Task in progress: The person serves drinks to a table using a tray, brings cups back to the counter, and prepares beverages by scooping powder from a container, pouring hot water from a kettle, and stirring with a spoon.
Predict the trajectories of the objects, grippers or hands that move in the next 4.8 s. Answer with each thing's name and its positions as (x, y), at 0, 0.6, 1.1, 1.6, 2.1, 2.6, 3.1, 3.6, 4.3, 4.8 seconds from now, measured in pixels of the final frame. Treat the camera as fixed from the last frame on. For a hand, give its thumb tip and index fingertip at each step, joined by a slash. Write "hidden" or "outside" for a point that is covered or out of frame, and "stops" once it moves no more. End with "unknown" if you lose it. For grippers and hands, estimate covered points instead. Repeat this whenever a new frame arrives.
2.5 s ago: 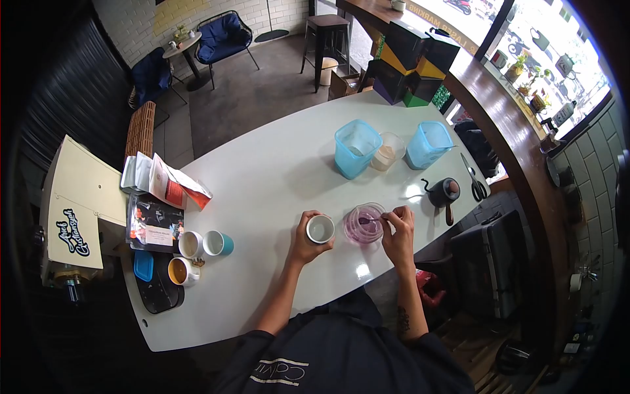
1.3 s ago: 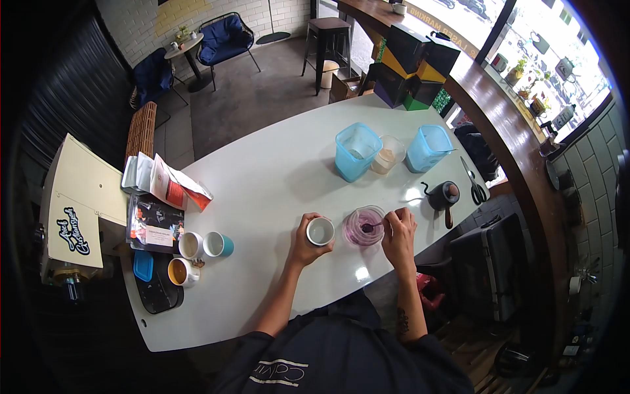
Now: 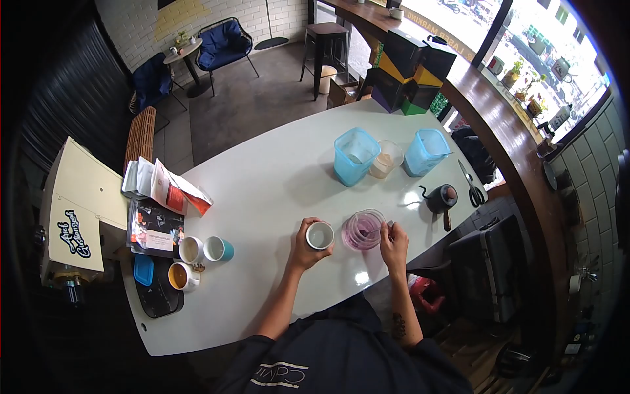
glass pitcher: (363, 230) (369, 228) (354, 226) (340, 224) (334, 222) (333, 220) (335, 219) stops
right hand: (383, 222)/(389, 235) (382, 220)/(389, 231) (365, 215)/(381, 219) (343, 215)/(362, 211) (337, 221)/(350, 208) (338, 217)/(347, 204) (341, 215)/(352, 203) (342, 215)/(354, 204) stops

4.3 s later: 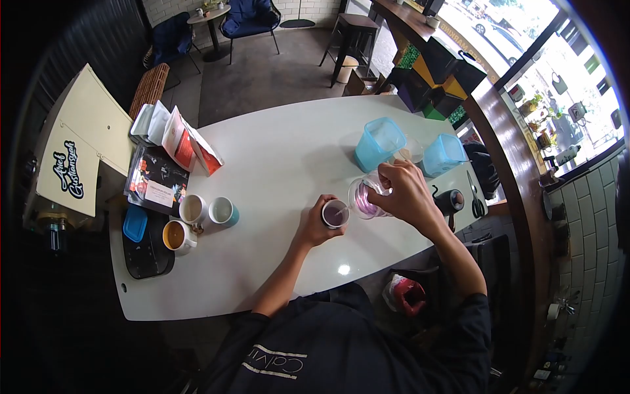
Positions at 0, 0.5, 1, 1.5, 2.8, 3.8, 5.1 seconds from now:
glass pitcher: (368, 198) (366, 202) (363, 205) (364, 206) (400, 212) (389, 196) (389, 196)
metal spoon: hidden hidden hidden hidden (408, 211) (407, 192) (407, 192)
left hand: (347, 227)/(337, 201) (347, 227)/(337, 201) (349, 225)/(338, 200) (349, 225)/(339, 202) (348, 224)/(338, 202) (357, 218)/(328, 205) outside
right hand: (373, 195)/(386, 187) (369, 195)/(384, 190) (361, 201)/(376, 196) (363, 199)/(380, 197) (419, 206)/(424, 219) (409, 196)/(417, 194) outside

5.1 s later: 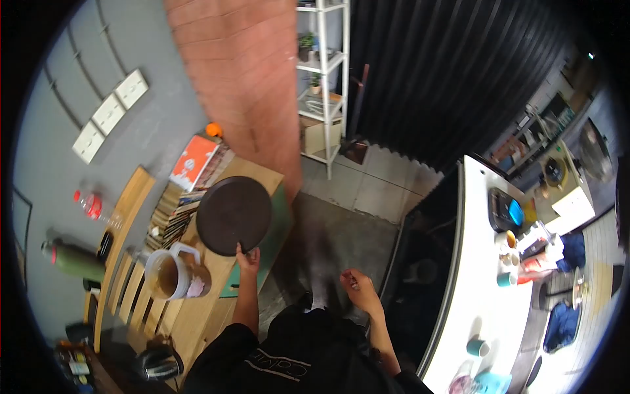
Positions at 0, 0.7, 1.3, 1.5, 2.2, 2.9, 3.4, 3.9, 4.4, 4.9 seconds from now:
teal cup with white inside: (477, 347) (477, 347) (477, 347) (478, 348) (486, 332) (421, 252) (417, 202) (432, 152) (457, 130) (483, 132)
round dark serving tray: (234, 216) (322, 195) (438, 249) (439, 273) (427, 303) (396, 253) (410, 192) (424, 144) (455, 123) (484, 130)
left hand: (236, 244)/(243, 247) (318, 214)/(324, 215) (394, 251)/(401, 247) (394, 267)/(403, 262) (387, 281)/(393, 287) (342, 234)/(347, 239) (362, 185)/(367, 188) (392, 128)/(397, 132) (433, 99)/(433, 105) (473, 114)/(472, 117)
right hand: (342, 278)/(344, 275) (429, 319)/(425, 320) (455, 351)/(464, 356) (467, 344)/(478, 355) (477, 328)/(487, 331) (406, 256)/(427, 248) (481, 197)/(472, 197) (460, 162)/(458, 166) (479, 148)/(473, 151) (500, 146)/(495, 146)

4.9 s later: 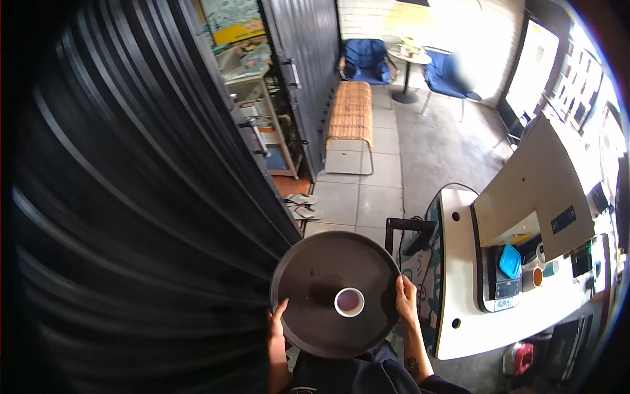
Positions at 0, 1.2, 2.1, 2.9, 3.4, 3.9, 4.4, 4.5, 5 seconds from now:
teal cup with white inside: (348, 301) (377, 126) (437, 86) (433, 60) (418, 49) (405, 42) (393, 46) (392, 43) (388, 45)
round dark serving tray: (336, 294) (372, 124) (434, 85) (428, 60) (414, 49) (401, 42) (391, 46) stops
left hand: (282, 302)/(277, 294) (337, 116)/(337, 119) (410, 72)/(413, 79) (408, 52)/(408, 60) (396, 46)/(393, 53) (387, 38)/(387, 46) (376, 39)/(376, 46) stops
right hand: (399, 276)/(396, 288) (413, 126)/(411, 133) (460, 94)/(457, 97) (449, 63)/(448, 66) (431, 47)/(431, 50) (415, 40)/(416, 45) (408, 40)/(406, 43) (407, 39)/(405, 41) (398, 49)/(401, 46)

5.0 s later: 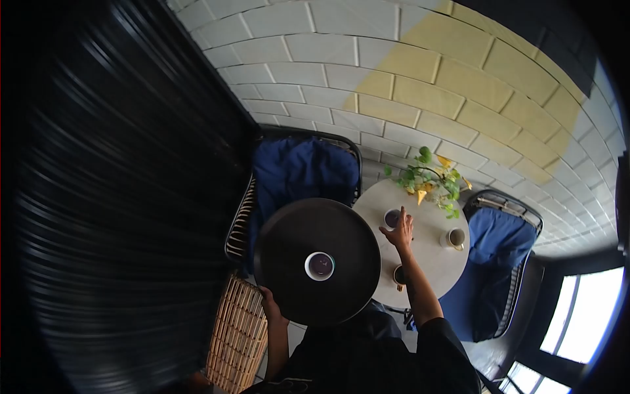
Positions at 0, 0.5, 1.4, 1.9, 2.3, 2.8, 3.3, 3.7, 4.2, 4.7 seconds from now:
teal cup with white inside: (319, 266) (333, 256) (358, 254) (371, 245) (406, 220) (389, 231) stops
round dark serving tray: (317, 262) (328, 257) (348, 252) (350, 254) (325, 262) (324, 265) (329, 264) (334, 265) (337, 266) (343, 272)
white mug with gold handle: (393, 219) (410, 232) (425, 244) stops
left hand: (261, 284)/(273, 280) (274, 281)/(284, 279) (294, 268)/(300, 265) (297, 265)/(302, 266) (279, 282)/(288, 284) (277, 288)/(285, 288) (281, 286)/(289, 286) (285, 284)/(293, 285) (288, 286)/(298, 287) (294, 293)/(303, 293)
right hand: (380, 229)/(404, 205) (402, 238)/(417, 220) (364, 257)/(368, 225) (372, 260)/(372, 229) (396, 227)/(410, 208) (382, 238)/(393, 222) (382, 245)/(395, 223) (399, 251)/(408, 237) (427, 256)/(435, 254) (422, 254)/(420, 254)

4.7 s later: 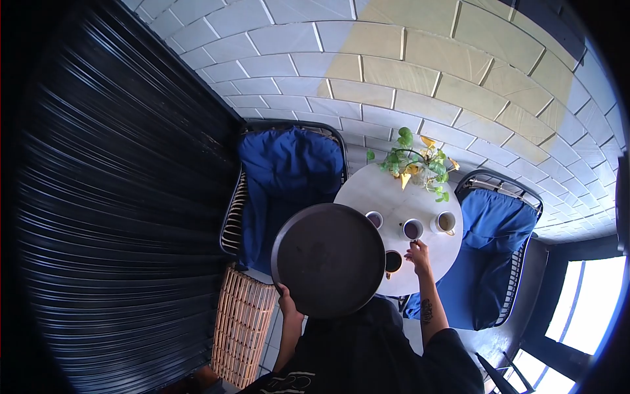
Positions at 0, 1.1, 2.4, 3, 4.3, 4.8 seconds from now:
round dark serving tray: (328, 260) (384, 340) outside (515, 369) (468, 389) (468, 388)
white mug with gold handle: (412, 230) (408, 360) outside outside outside outside
left hand: (278, 283)/(290, 282) (339, 324)/(341, 318) (499, 375)/(491, 372) (530, 351)/(521, 351) (483, 374)/(470, 372) unknown
right hand: (411, 240)/(409, 240) (401, 369)/(397, 367) outside outside outside outside

